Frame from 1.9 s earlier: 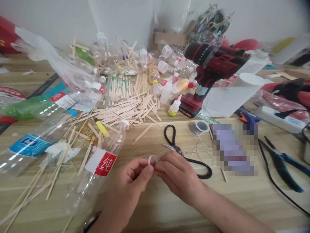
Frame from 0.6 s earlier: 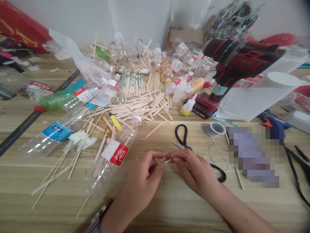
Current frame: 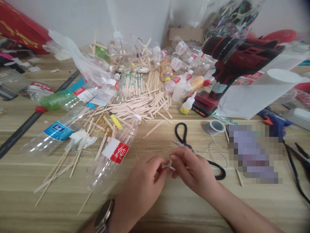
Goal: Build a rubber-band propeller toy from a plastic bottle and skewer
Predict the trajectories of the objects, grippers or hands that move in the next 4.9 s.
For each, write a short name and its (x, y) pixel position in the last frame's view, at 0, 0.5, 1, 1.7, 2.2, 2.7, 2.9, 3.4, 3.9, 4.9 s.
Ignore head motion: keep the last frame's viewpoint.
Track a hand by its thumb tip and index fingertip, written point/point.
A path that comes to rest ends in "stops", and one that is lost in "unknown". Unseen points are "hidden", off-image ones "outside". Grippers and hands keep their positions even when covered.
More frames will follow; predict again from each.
small white plastic ring: (171, 167) (173, 169) (170, 167) (164, 157) (162, 158) (167, 164) (166, 159) (166, 157) (163, 158) (167, 165)
left hand: (162, 168)/(168, 170) (165, 168)/(170, 173) (172, 172)/(169, 173) (168, 161)/(163, 164) (166, 163)/(163, 168) (170, 167)/(165, 173) (166, 161)/(164, 167) (166, 163)/(166, 163) (166, 161)/(166, 167) (164, 164)/(161, 173)
right hand: (172, 157)/(171, 161) (167, 152)/(170, 160) (169, 154)/(167, 157) (171, 165)/(167, 170) (172, 164)/(170, 170) (172, 166)/(173, 172) (172, 166)/(172, 173) (173, 165)/(173, 171) (174, 171)/(171, 176) (177, 166)/(177, 173)

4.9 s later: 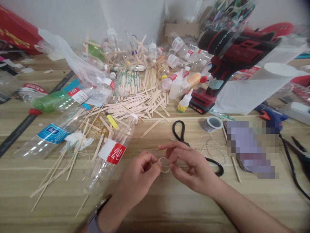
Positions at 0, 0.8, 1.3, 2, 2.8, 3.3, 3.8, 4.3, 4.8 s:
small white plastic ring: (164, 164) (158, 157) (160, 158) (160, 154) (160, 155) (161, 155) (163, 156) stops
left hand: (161, 163)/(158, 173) (162, 158)/(161, 166) (163, 159)/(162, 167) (155, 160)/(156, 164) (161, 157)/(156, 166) (164, 160)/(167, 164) (160, 157)/(161, 163) (160, 161)/(161, 167) (158, 163)/(162, 167)
right hand: (174, 165)/(174, 172) (172, 166)/(171, 173) (169, 168)/(169, 175) (173, 165)/(173, 171) (172, 171)/(172, 181) (164, 170)/(163, 174) (165, 158)/(163, 156) (168, 160)/(165, 165) (168, 162)/(168, 171)

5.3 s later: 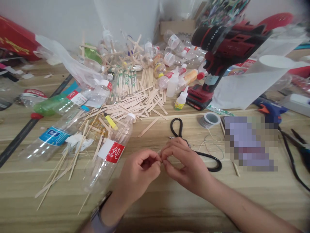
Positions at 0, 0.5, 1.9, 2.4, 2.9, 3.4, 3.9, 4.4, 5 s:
small white plastic ring: (160, 154) (159, 152) (161, 159) (163, 158) (165, 159) (165, 159) (166, 161) (167, 161) (164, 156)
short piece of thin string: hidden (160, 157) (165, 156) (164, 152) hidden hidden hidden (166, 159) (165, 157)
left hand: (157, 164)/(160, 166) (161, 158)/(158, 161) (157, 157)/(156, 163) (157, 155)/(157, 160) (160, 165)/(168, 168) (159, 165)/(168, 169) (159, 165)/(167, 170) (161, 162)/(166, 168) (157, 162)/(163, 163)
right hand: (165, 158)/(165, 165) (165, 156)/(161, 159) (165, 155)/(165, 152) (171, 146)/(174, 155) (170, 151)/(172, 163) (169, 153)/(171, 166) (169, 151)/(172, 165) (170, 147)/(172, 157) (171, 143)/(171, 153)

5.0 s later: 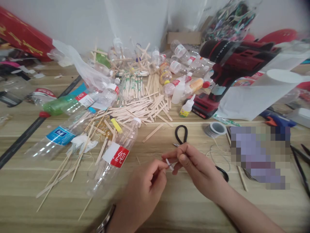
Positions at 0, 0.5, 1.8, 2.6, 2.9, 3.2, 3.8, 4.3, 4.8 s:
small white plastic ring: (170, 164) (175, 171) (176, 185) (173, 191) (173, 180) (170, 177) (165, 172) (172, 177) (170, 177)
short piece of thin string: (170, 165) (174, 167) hidden hidden (168, 176) (167, 175) (165, 172) hidden hidden
left hand: (162, 170)/(168, 172) (166, 176)/(172, 179) (175, 176)/(172, 178) (172, 178)/(165, 185) (171, 169)/(159, 179) (171, 170)/(159, 176) (162, 172)/(161, 176) (163, 171)/(167, 173) (162, 171)/(166, 173)
right hand: (178, 152)/(177, 162) (181, 152)/(183, 161) (168, 165)/(173, 172) (166, 166)/(171, 176) (170, 168)/(174, 177) (170, 172)/(172, 181) (169, 173)/(168, 177) (170, 167)/(165, 170) (172, 169)/(168, 175)

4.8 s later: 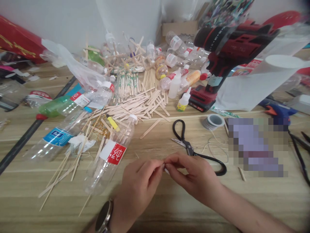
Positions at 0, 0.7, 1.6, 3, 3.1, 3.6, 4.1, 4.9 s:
small white plastic ring: (167, 171) (168, 169) (168, 171) hidden hidden (166, 170) (161, 162) (164, 168)
left hand: (158, 166)/(163, 167) (157, 164)/(162, 167) (156, 162)/(164, 166) (165, 166)/(161, 186) (166, 166)/(166, 186) (166, 169)/(161, 188) (152, 157)/(141, 169) (152, 155)/(142, 163)
right hand: (168, 164)/(164, 169) (167, 160)/(167, 165) (180, 155)/(182, 167) (165, 164)/(168, 173) (163, 166)/(167, 175) (162, 167)/(167, 178) (170, 149)/(170, 155) (169, 153)/(169, 159)

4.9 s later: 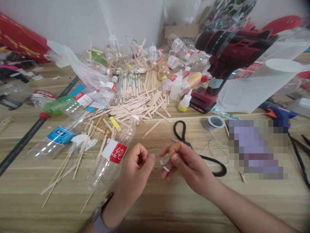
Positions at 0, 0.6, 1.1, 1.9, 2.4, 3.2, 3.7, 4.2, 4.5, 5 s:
small white plastic ring: (165, 167) (171, 176) (172, 168) (168, 171) (168, 172) (172, 174) (168, 167) (165, 162) (169, 152) (173, 164)
short piece of thin string: (162, 165) (164, 165) (165, 164) hidden hidden hidden (163, 165) (164, 165) (164, 155) (167, 163)
left hand: (154, 155)/(144, 162) (170, 166)/(167, 169) (160, 162)/(153, 169) (161, 164)/(164, 169) (157, 161)/(162, 164) (157, 165)/(163, 169) (162, 163)/(154, 167) (167, 165)/(156, 169) (159, 153)/(154, 160) (158, 159)/(156, 169)
right hand: (171, 152)/(171, 159) (163, 159)/(164, 167) (173, 150)/(173, 158) (164, 158)/(165, 165) (163, 156)/(164, 166) (161, 163)/(167, 168) (165, 162)/(166, 165) (166, 165)/(166, 170) (176, 156)/(178, 165) (184, 155)/(187, 162)

